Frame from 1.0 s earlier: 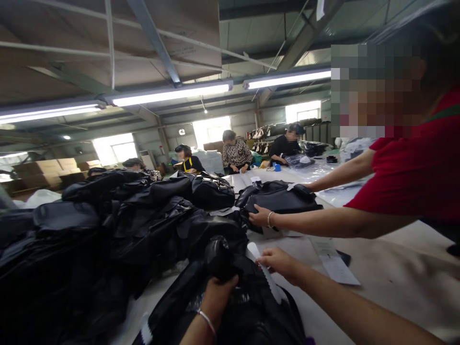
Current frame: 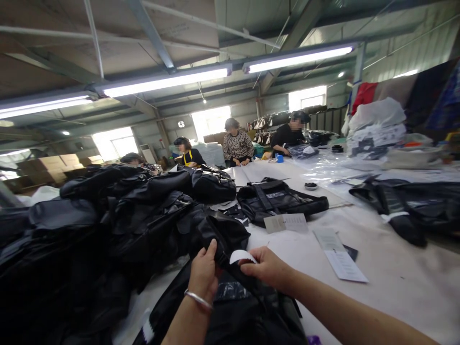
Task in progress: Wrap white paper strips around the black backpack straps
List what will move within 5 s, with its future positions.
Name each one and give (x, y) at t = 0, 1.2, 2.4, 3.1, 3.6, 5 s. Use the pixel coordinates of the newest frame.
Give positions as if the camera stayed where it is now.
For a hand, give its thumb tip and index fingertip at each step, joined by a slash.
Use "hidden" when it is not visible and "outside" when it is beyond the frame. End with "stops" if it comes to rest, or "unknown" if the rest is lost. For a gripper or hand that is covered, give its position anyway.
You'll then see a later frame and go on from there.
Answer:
white paper strip: (244, 256) (232, 286) (227, 266) (229, 277) (239, 270) hidden
black backpack: (230, 305) (195, 318) (220, 337) (220, 343) (227, 333) outside
left hand: (218, 241)/(218, 244) (218, 260)/(221, 266) (210, 248)/(211, 254) (187, 229)/(188, 229) (192, 227)/(192, 226) (187, 267)/(198, 270)
right hand: (243, 272)/(246, 275) (237, 283)/(225, 282) (226, 273)/(224, 274) (233, 293)/(239, 294) (244, 278)/(256, 283) unknown

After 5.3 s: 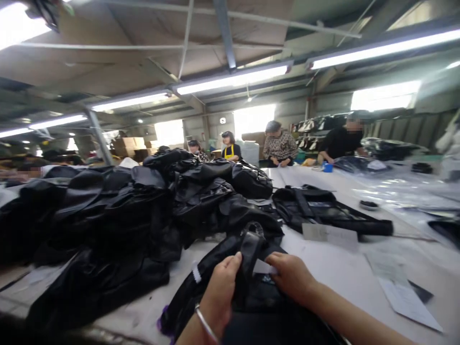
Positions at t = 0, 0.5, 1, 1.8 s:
white paper strip: (265, 267) (282, 272) (269, 282) (288, 273)
black backpack: (243, 295) (255, 296) (257, 293) (254, 287)
left hand: (242, 252)/(247, 264) (273, 298)/(277, 307) (274, 299)/(278, 308) (266, 284)/(265, 291)
right hand: (277, 274)/(266, 268) (282, 273)/(273, 247) (269, 284)/(260, 277) (295, 293)/(297, 282)

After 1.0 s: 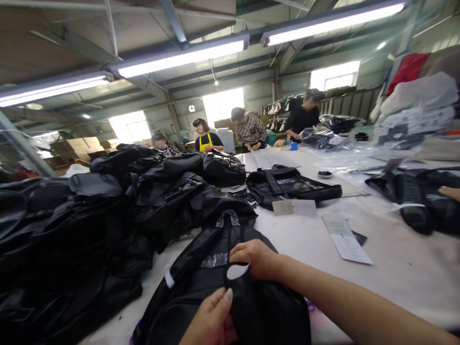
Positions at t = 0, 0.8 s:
white paper strip: (238, 271) (254, 258)
left hand: (238, 291)/(245, 296) (233, 276)/(234, 281)
right hand: (238, 273)/(229, 268) (260, 276)/(263, 263)

